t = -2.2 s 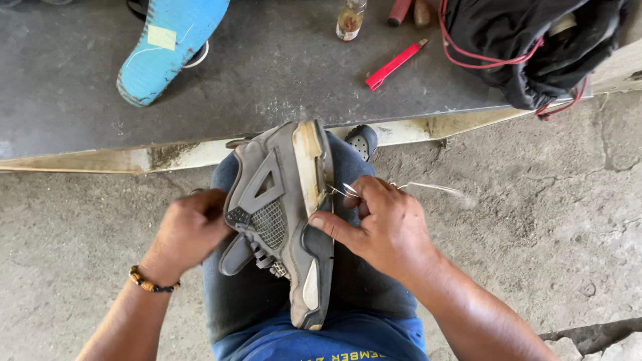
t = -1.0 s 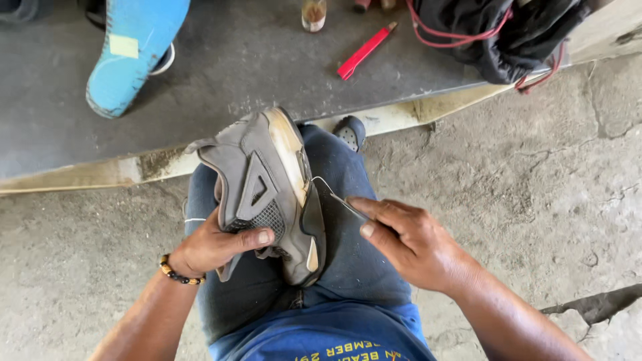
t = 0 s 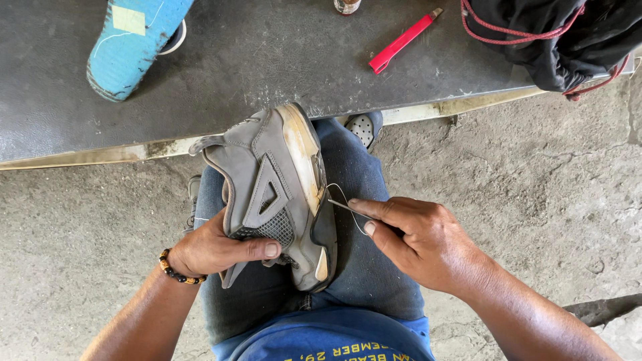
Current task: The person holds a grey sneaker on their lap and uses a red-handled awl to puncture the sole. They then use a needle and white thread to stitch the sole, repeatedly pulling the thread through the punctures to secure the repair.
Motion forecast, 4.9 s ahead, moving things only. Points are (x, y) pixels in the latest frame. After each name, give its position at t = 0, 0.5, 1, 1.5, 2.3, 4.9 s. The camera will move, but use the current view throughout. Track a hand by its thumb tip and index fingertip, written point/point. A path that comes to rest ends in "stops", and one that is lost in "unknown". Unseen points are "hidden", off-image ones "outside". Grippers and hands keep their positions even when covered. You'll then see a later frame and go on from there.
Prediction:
grey sneaker: (279, 195) (282, 194) (271, 196) (271, 194) (262, 190) (280, 197)
stitching awl: (365, 216) (353, 203) (339, 198) (338, 197) (320, 194) (371, 236)
white thread: (345, 200) (345, 200) (345, 200) (345, 200) hidden (339, 235)
left hand: (275, 255)/(281, 242) (280, 254)/(288, 236) (269, 266)/(287, 231) (268, 238)/(281, 227) (260, 232)/(285, 216) (247, 188)/(276, 184)
right hand: (373, 230)/(353, 209) (374, 221)/(352, 201) (367, 207)/(338, 199) (361, 206)/(337, 201) (326, 202)/(342, 205) (383, 240)/(382, 267)

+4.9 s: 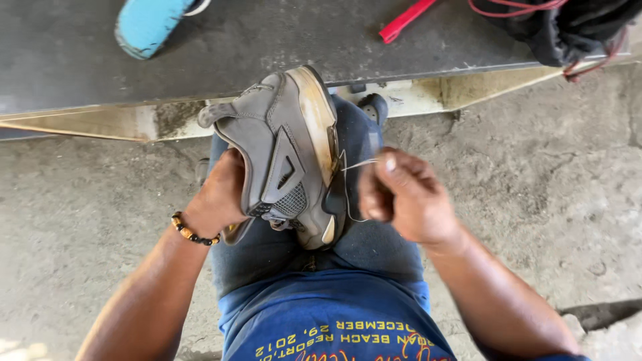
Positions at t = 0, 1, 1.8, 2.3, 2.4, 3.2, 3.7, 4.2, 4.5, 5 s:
grey sneaker: (289, 160) (271, 160) (271, 162) (270, 161) (270, 161) (262, 166) (268, 161) (272, 161) (271, 160) (277, 160)
stitching awl: (379, 170) (356, 153) (395, 194) (366, 167) (357, 161) (338, 168) (401, 162) (355, 191) (352, 189) (346, 175)
white thread: (347, 180) (335, 178) (351, 161) (342, 148) (330, 158) (327, 167) (347, 133) (336, 157) stops
left hand: (258, 148)/(285, 146) (201, 176)/(198, 161) (236, 199)/(243, 196) (120, 211)/(136, 216) (187, 199)/(201, 185) (192, 194)/(184, 217) (148, 144)/(182, 151) (257, 168)/(282, 173) (255, 171)/(282, 173) (263, 175)/(287, 161)
right hand: (391, 172)/(388, 202) (364, 165)/(352, 154) (396, 189)/(379, 193) (365, 182)/(362, 155) (347, 179)/(346, 164) (311, 193)/(344, 181) (411, 150)/(402, 142) (358, 202)/(341, 174) (358, 200)/(337, 178) (367, 198)/(346, 173)

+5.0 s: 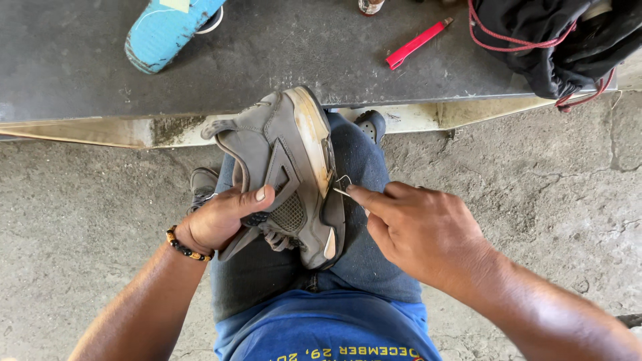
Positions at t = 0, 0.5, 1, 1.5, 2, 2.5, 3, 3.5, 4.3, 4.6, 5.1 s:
grey sneaker: (284, 178) (280, 173) (287, 172) (297, 172) (300, 174) (292, 173) (290, 174) (285, 175) (283, 172) (291, 169) (296, 174)
stitching awl: (353, 198) (340, 186) (349, 186) (345, 180) (355, 185) (362, 195) (369, 206) (368, 204) (352, 188) (360, 187) (360, 187)
white thread: (345, 178) (345, 178) (345, 178) (234, 176) (312, 187) (360, 193) (349, 179) (346, 176) (339, 170) (339, 170) hidden
left hand: (270, 193)/(292, 178) (271, 197)/(294, 188) (245, 169)/(252, 188) (203, 181)/(218, 182) (302, 189)/(312, 166) (278, 186)/(298, 167) (265, 180)/(254, 188) (195, 153)/(205, 174) (286, 209)/(304, 190) (278, 185)/(282, 203) (190, 186)/(208, 189)
right hand: (373, 221)/(353, 195) (359, 197)/(338, 192) (357, 200)/(354, 192) (354, 199)/(366, 199) (349, 199)/(367, 196) (400, 189)/(426, 177) (379, 226)/(364, 205) (371, 221)/(359, 197) (356, 196)/(350, 197) (356, 203)/(366, 200) (353, 197)/(361, 196)

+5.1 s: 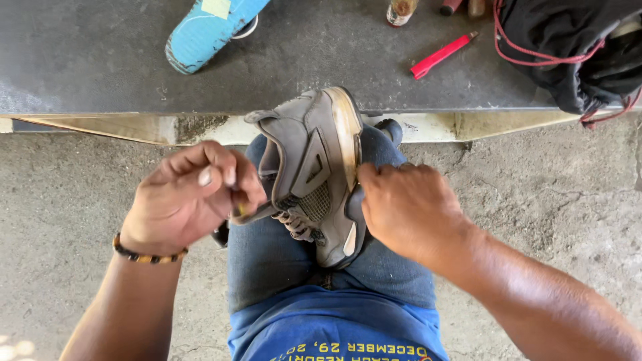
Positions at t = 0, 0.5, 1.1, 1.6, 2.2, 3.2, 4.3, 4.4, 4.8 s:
grey sneaker: (315, 174) (325, 178) (329, 178) (328, 177) (321, 179) (315, 177) (306, 180) stops
stitching awl: (377, 191) (378, 191) (400, 196) (410, 198) (379, 207) (374, 191) (389, 194) stops
white thread: hidden hidden (378, 179) (385, 192) (372, 183) (366, 177) (369, 188) (367, 192) (363, 189)
left hand: (219, 179)/(235, 182) (317, 148)/(329, 149) (320, 161)/(328, 164) (320, 161)/(324, 164) (312, 161)/(312, 166) (308, 163)/(302, 172) (225, 174)/(212, 195) (225, 174)/(212, 196) (227, 178)/(216, 200)
right hand: (370, 200)/(377, 200) (369, 205)/(389, 202) (367, 212)/(417, 207) (368, 210)/(420, 210) (377, 221)/(377, 240) (379, 203)/(376, 215) (400, 201)/(390, 196) (395, 203)/(387, 198) (396, 208)/(389, 202)

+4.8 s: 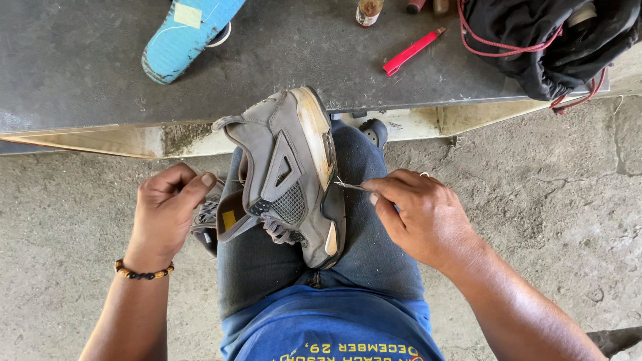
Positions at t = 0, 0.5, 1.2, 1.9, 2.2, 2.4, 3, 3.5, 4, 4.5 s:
stitching awl: (367, 190) (361, 187) (352, 184) (454, 214) (616, 218) (635, 203) (440, 222) (356, 200) (349, 188) (336, 183)
white thread: (343, 183) (445, 169) (340, 178) (380, 161) (438, 157) (425, 162) (371, 158) (358, 163) stops
left hand: (210, 182)/(200, 204) (225, 194)/(231, 189) (250, 199)/(253, 199) (181, 176)/(197, 178) (260, 179)/(277, 142) (289, 213)/(300, 185) (296, 207)/(299, 193) (286, 209)/(296, 201) (293, 228)/(304, 216) (295, 230)/(307, 204)

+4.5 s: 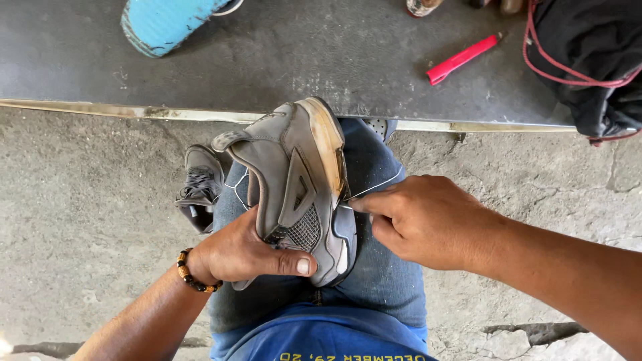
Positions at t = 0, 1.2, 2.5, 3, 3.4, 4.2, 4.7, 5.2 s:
grey sneaker: (297, 192) (292, 210) (308, 204) (304, 213) (311, 213) (305, 207) (297, 209) (297, 209)
stitching awl: (356, 210) (355, 232) (358, 210) (350, 209) (356, 217) (357, 227) (371, 230) (378, 219)
white thread: (379, 185) (379, 185) (388, 167) (233, 229) (388, 172) (378, 182) (371, 187) (374, 194)
left hand: (311, 273)/(323, 235) (249, 203)/(265, 191) (265, 210)/(275, 193) (176, 229)/(203, 222) (284, 210)/(297, 203) (291, 217)/(273, 207) (157, 157)/(129, 198) (218, 203)/(218, 192)
right hand: (378, 224)/(354, 213) (361, 247)/(374, 248) (361, 226)/(371, 217) (354, 221)/(371, 216) (357, 230)/(372, 225) (358, 246)/(371, 251) (379, 244)/(363, 245) (391, 231)/(374, 219)

